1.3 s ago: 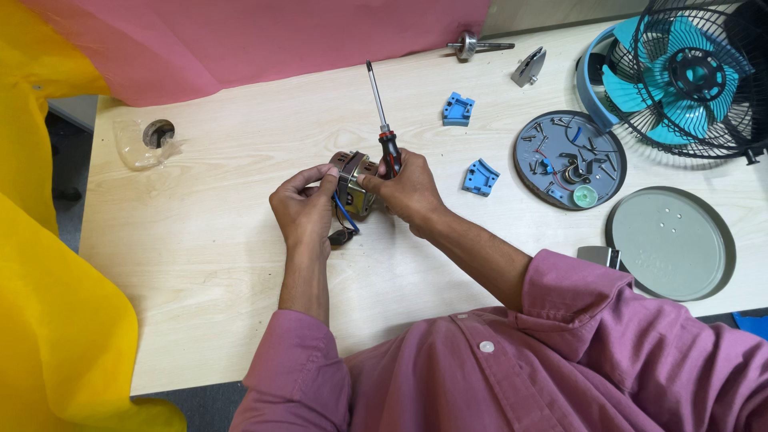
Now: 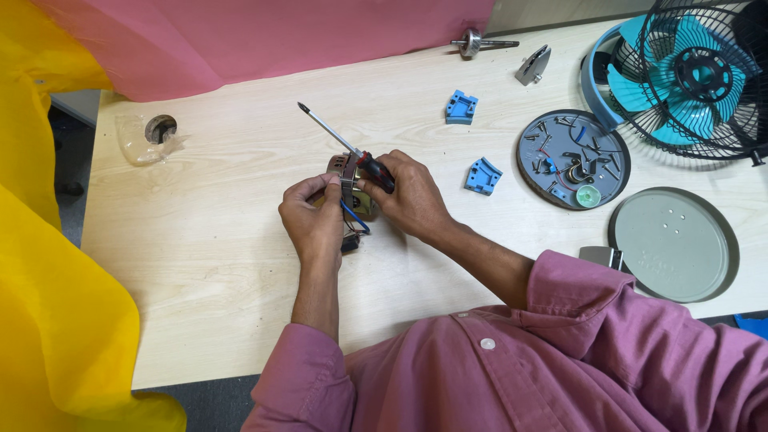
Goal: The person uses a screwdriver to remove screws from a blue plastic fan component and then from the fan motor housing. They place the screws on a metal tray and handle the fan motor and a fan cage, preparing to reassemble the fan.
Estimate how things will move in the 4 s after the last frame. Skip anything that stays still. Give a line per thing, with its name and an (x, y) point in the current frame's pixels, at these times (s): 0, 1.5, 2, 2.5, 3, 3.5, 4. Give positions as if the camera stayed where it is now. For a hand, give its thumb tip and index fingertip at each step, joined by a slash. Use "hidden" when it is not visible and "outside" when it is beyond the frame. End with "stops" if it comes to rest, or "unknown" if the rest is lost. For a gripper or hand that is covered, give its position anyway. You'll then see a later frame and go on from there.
metal fan motor with wires: (352, 186) (353, 176) (353, 176) (352, 177) (350, 177) (352, 176) (354, 171)
red and black screwdriver: (364, 161) (418, 208) (414, 213) (412, 211) (413, 208) stops
left hand: (336, 177)/(334, 177) (344, 173)/(334, 166) (341, 171)/(332, 164) (341, 174)/(332, 165) (341, 174)/(332, 166) (343, 174)/(334, 165) (345, 169)/(336, 160)
right hand: (361, 189)/(368, 180) (424, 227)/(425, 215) (420, 232)/(420, 224) (423, 220)/(430, 215) (428, 209)/(431, 227) (430, 211)/(437, 215) (421, 216)/(441, 211)

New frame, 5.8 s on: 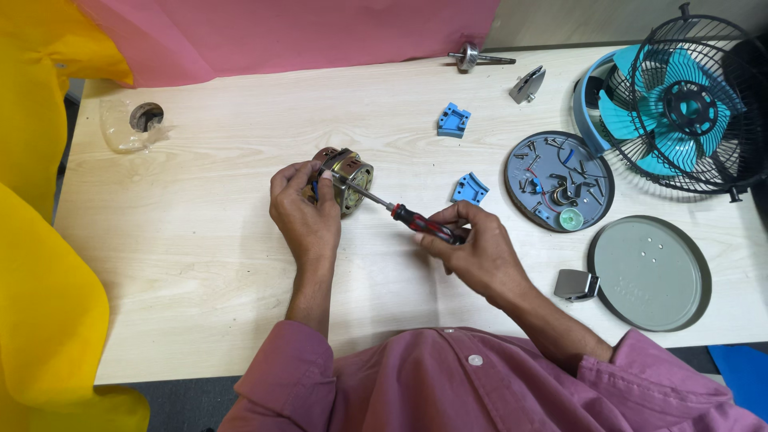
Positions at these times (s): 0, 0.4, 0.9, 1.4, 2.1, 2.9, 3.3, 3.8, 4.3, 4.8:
red and black screwdriver: (397, 211) (402, 210) (401, 209) (402, 205) (408, 205) (411, 212) (411, 207) (411, 202) (416, 200) (412, 207)
left hand: (325, 177)/(318, 167) (328, 178)/(321, 168) (329, 179)/(323, 169) (329, 177)/(322, 165) (337, 174)/(332, 163) (339, 176)/(332, 165) stops
right hand: (418, 233)/(430, 225) (419, 228)/(429, 228) (440, 206)/(436, 228) (427, 231)/(443, 223) (439, 222)/(455, 216) (437, 240)/(442, 235) (442, 242)/(449, 218) (446, 222)/(453, 225) (456, 200)/(451, 217) (453, 207)/(450, 221)

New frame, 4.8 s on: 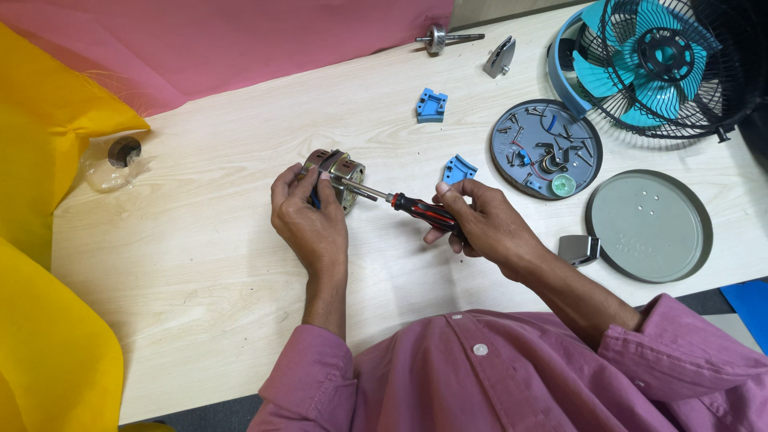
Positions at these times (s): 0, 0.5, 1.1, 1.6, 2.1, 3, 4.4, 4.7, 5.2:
right hand: (438, 195)/(438, 210) (418, 224)/(439, 217) (435, 194)/(437, 211) (423, 228)/(430, 221) (422, 225)/(434, 199) (423, 217)/(433, 208) (424, 205)/(420, 224) (416, 217)/(422, 231) (420, 214)/(421, 230)

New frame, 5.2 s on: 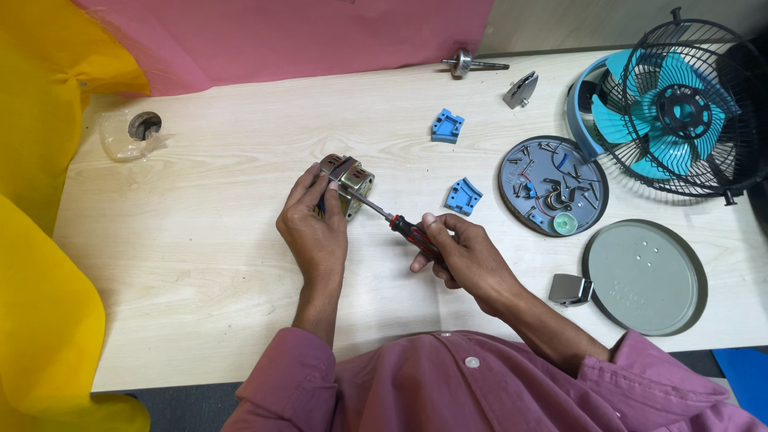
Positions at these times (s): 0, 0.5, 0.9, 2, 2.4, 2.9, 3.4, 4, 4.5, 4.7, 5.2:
right hand: (422, 228)/(421, 243) (414, 227)/(429, 220) (429, 215)/(433, 226) (417, 229)/(436, 223) (417, 229)/(434, 224) (430, 212)/(431, 234) (434, 208)/(429, 232) (416, 237)/(434, 232) (413, 233)/(429, 233) (421, 216)/(416, 228) (415, 221)/(421, 228)

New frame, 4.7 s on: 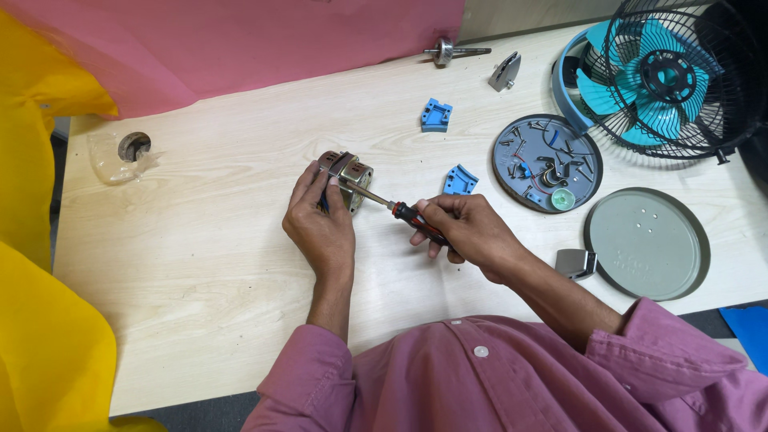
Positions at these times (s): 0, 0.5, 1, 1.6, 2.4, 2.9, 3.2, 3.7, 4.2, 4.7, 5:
metal fan motor with wires: (343, 181) (344, 180) (346, 179) (347, 179) (348, 181) (348, 181) (348, 182) (349, 181) (354, 175) stops
red and black screwdriver: (398, 209) (398, 208) (400, 207) (404, 206) (403, 211) (404, 212) (404, 214) (401, 216) (409, 203) (411, 202) (412, 198)
left hand: (332, 186)/(326, 170) (332, 185)/(327, 168) (334, 184)/(327, 166) (336, 183)/(327, 168) (336, 181)/(326, 169) (337, 181)/(326, 167) (336, 182)/(327, 169) (339, 180)/(330, 167) (375, 202)/(332, 156) (379, 184)/(340, 149) (377, 185)/(340, 148)
right hand: (417, 209)/(414, 221) (412, 214)/(418, 221) (404, 222)/(426, 213) (417, 220)/(430, 225) (416, 227)/(433, 228) (418, 215)/(422, 233) (409, 230)/(427, 234) (404, 231)/(418, 242) (415, 226)/(434, 224) (421, 209)/(425, 223) (417, 211)/(428, 228)

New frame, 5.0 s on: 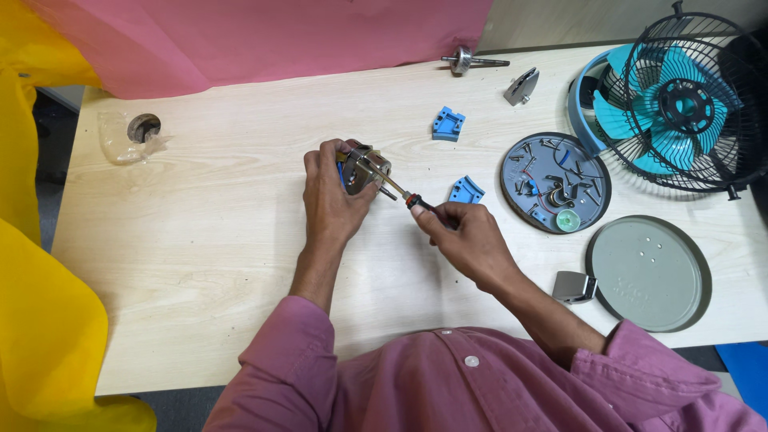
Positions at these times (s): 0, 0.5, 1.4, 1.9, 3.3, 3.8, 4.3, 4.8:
metal fan motor with wires: (360, 170) (359, 162) (355, 166) (355, 164) (354, 169) (359, 191) (340, 195) (348, 197)
red and black screwdriver: (413, 202) (405, 190) (395, 180) (396, 175) (467, 209) (450, 216) (425, 223) (440, 224)
left hand: (379, 187)/(346, 148) (396, 168)/(346, 146) (386, 173)/(346, 146) (379, 170)/(343, 144) (332, 171)/(316, 147) (345, 209)/(322, 189) (367, 208)/(306, 193) (376, 213)/(330, 184)
right hand: (417, 215)/(427, 234) (409, 212)/(423, 203) (392, 188)/(410, 203) (391, 187)/(417, 193) (441, 218)/(457, 234) (423, 230)/(437, 245) (431, 257)/(437, 243) (444, 250)/(461, 229)

